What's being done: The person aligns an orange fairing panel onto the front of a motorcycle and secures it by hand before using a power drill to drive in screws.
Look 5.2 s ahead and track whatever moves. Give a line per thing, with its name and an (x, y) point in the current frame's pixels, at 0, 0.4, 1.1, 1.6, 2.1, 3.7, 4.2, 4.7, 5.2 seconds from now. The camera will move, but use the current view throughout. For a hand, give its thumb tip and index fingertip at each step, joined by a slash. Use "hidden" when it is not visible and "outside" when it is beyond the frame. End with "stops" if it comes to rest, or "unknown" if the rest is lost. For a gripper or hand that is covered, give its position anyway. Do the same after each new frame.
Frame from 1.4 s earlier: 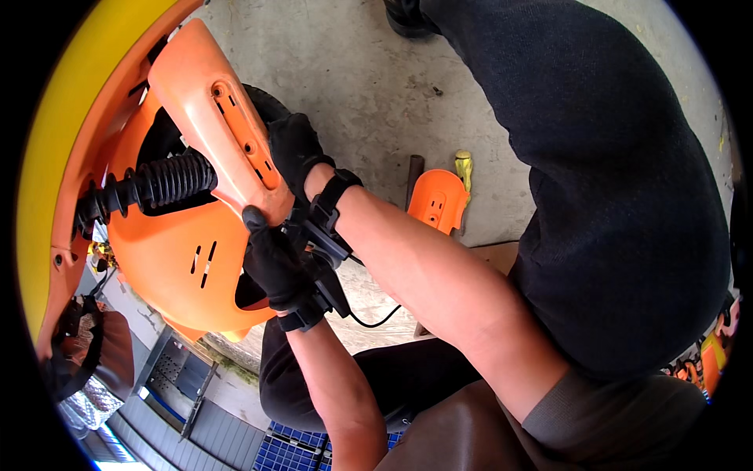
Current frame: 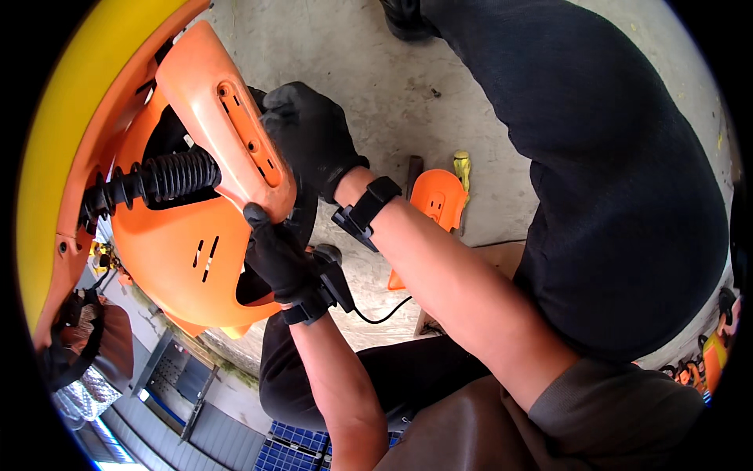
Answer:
left hand: (252, 211)/(274, 212) (250, 212)/(272, 212) (254, 209)/(274, 214) (251, 207)/(276, 229) (254, 209)/(269, 204) (250, 208)/(271, 220) (250, 207)/(277, 232) (249, 208)/(272, 224) (249, 208)/(276, 230)
right hand: (270, 116)/(278, 108) (266, 143)/(261, 131) (263, 141)/(263, 135) (264, 141)/(267, 135) (263, 138)/(268, 135) (265, 141)/(267, 136) (266, 142)/(269, 138) (268, 146)/(265, 138) (266, 144)/(270, 141)

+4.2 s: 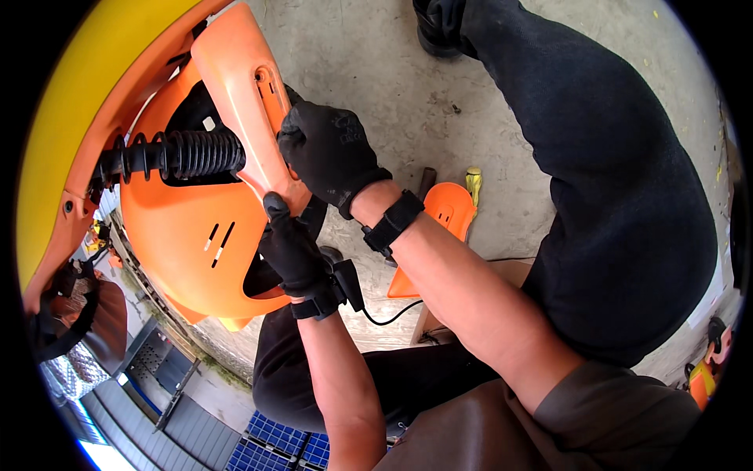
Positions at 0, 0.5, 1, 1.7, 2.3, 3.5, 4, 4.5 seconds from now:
orange fairing panel: (248, 108) (248, 108) (248, 108) (248, 107) (250, 106) (251, 105) (259, 107) (262, 97)
left hand: (267, 197)/(290, 226) (267, 198)/(287, 217) (266, 198)/(291, 224) (271, 198)/(288, 201) (269, 197)/(283, 205) (265, 195)/(286, 225) (273, 197)/(275, 188) (288, 154)/(272, 146)
right hand: (292, 134)/(296, 131) (295, 138)/(292, 130) (294, 135)/(298, 134) (291, 137)/(288, 128) (295, 136)/(295, 134) (299, 130)/(299, 120) (323, 113)/(332, 97) unknown

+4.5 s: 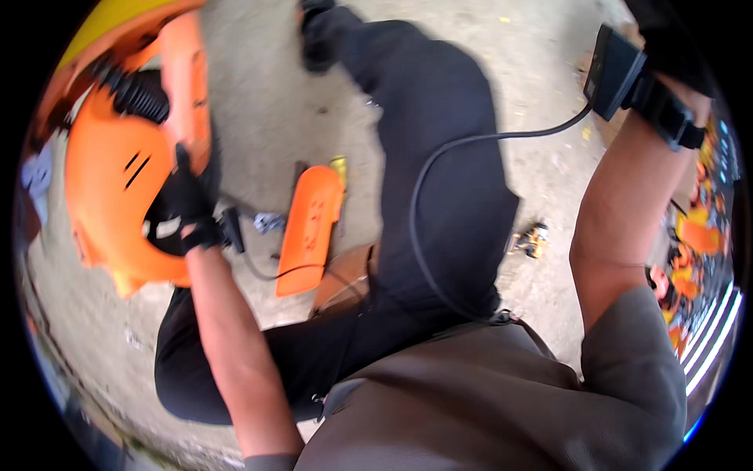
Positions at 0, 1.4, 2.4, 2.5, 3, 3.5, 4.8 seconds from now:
orange fairing panel: (186, 88) (199, 82) (182, 114) (183, 106) (177, 113) (180, 112) (184, 111)
grey cordless drill: hidden (614, 43) (277, 98) (277, 98) (270, 106) (268, 110) (255, 92)
left hand: (195, 135)/(183, 136) (197, 132)/(182, 139) (184, 173)/(188, 183) (178, 165)/(190, 179) (177, 175)/(188, 182) (177, 174)/(188, 177) (177, 163)/(186, 186)

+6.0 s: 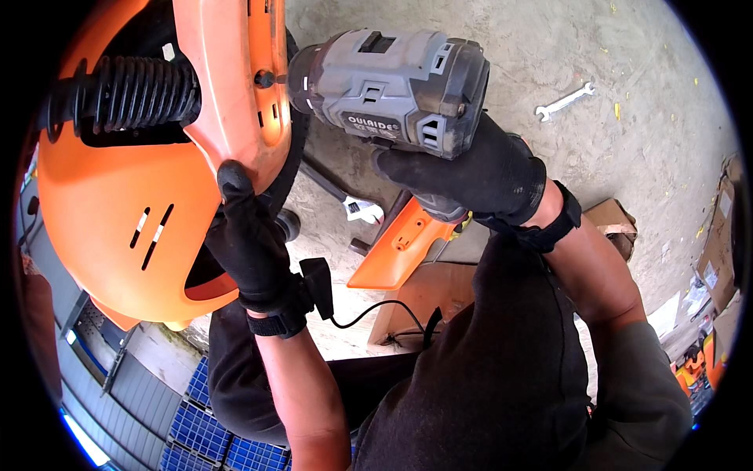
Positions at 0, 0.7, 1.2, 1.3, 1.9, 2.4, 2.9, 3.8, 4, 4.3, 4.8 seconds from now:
left hand: (224, 169)/(250, 202) (225, 169)/(250, 200) (225, 167)/(242, 198) (226, 169)/(244, 198) (226, 167)/(243, 189) (231, 171)/(248, 184) (234, 174)/(252, 188) (223, 170)/(248, 188) (227, 171)/(250, 192) (231, 170)/(248, 184) (249, 190)/(226, 159)
right hand: (385, 165)/(375, 126) (380, 169)/(373, 130) (379, 179)/(365, 117) (381, 180)/(365, 117) (385, 158)/(373, 127) (387, 156)/(371, 126) (387, 154)/(370, 123) (391, 156)/(372, 119) (390, 156)/(373, 117) stops

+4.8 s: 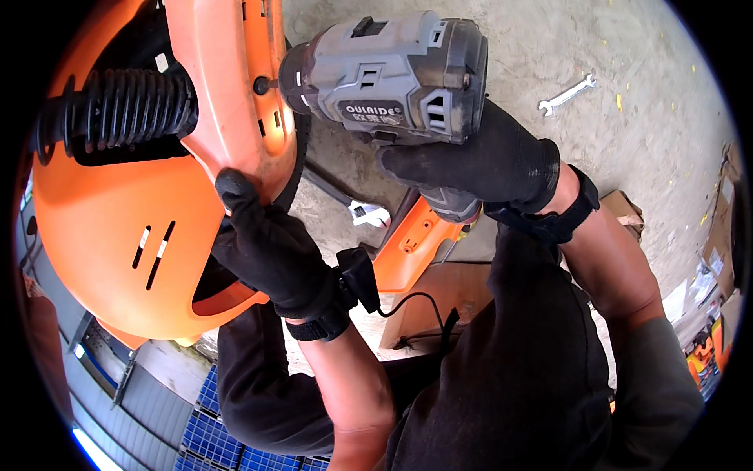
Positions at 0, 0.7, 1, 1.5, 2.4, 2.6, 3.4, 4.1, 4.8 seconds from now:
orange fairing panel: (232, 78) (235, 83) (235, 84) (233, 82) (233, 81) (233, 80) (236, 81) (238, 78) (229, 51)
grey cordless drill: (386, 86) (388, 83) (387, 85) (387, 85) (378, 97) (374, 100) (386, 93) (374, 134) (528, 98)
left hand: (253, 201)/(227, 171) (246, 187)/(230, 165) (236, 181)/(254, 198) (236, 182)/(244, 191) (240, 186)/(238, 181) (233, 182)/(249, 190) (253, 189)/(233, 169) (247, 183)/(244, 183) (236, 183)/(257, 207)
right hand: (391, 160)/(374, 131) (390, 157)/(370, 116) (390, 157)/(372, 116) (390, 156)/(372, 115) (412, 140)/(386, 90) (403, 140)/(372, 96) (384, 173)/(368, 136) (396, 152)/(379, 117) (544, 131)/(553, 99)

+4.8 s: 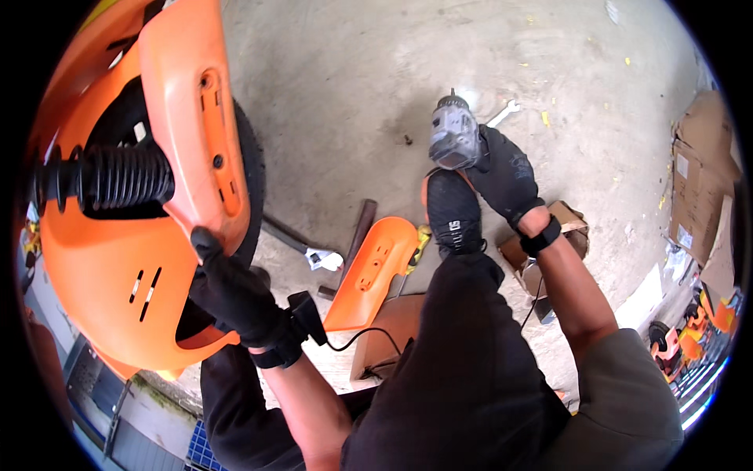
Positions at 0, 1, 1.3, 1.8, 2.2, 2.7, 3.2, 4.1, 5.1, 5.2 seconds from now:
orange fairing panel: (196, 127) (193, 85) stops
grey cordless drill: (454, 135) (482, 150) (479, 169) (434, 171) (427, 174) (429, 191) (425, 172) (314, 81) (290, 97) (292, 99)
black screw: (408, 140) hidden hidden hidden (295, 164) (307, 180) (283, 163) hidden hidden hidden
left hand: (207, 234)/(225, 254) (408, 149)/(408, 143) (363, 151)/(371, 144) (283, 162)/(301, 139) (286, 171)/(294, 143) (294, 191)/(305, 164) (277, 161)/(296, 149) (258, 108)/(246, 73) (254, 127)/(245, 82) (254, 129)/(245, 83)
right hand: (472, 163)/(478, 132) (467, 185)/(470, 162) (466, 214)/(450, 180) (430, 230)/(409, 187) (422, 234)/(403, 188) (432, 238)/(410, 190) (416, 233)/(396, 186) (321, 139)/(309, 108) (312, 131)/(307, 99) (312, 129)/(307, 97)

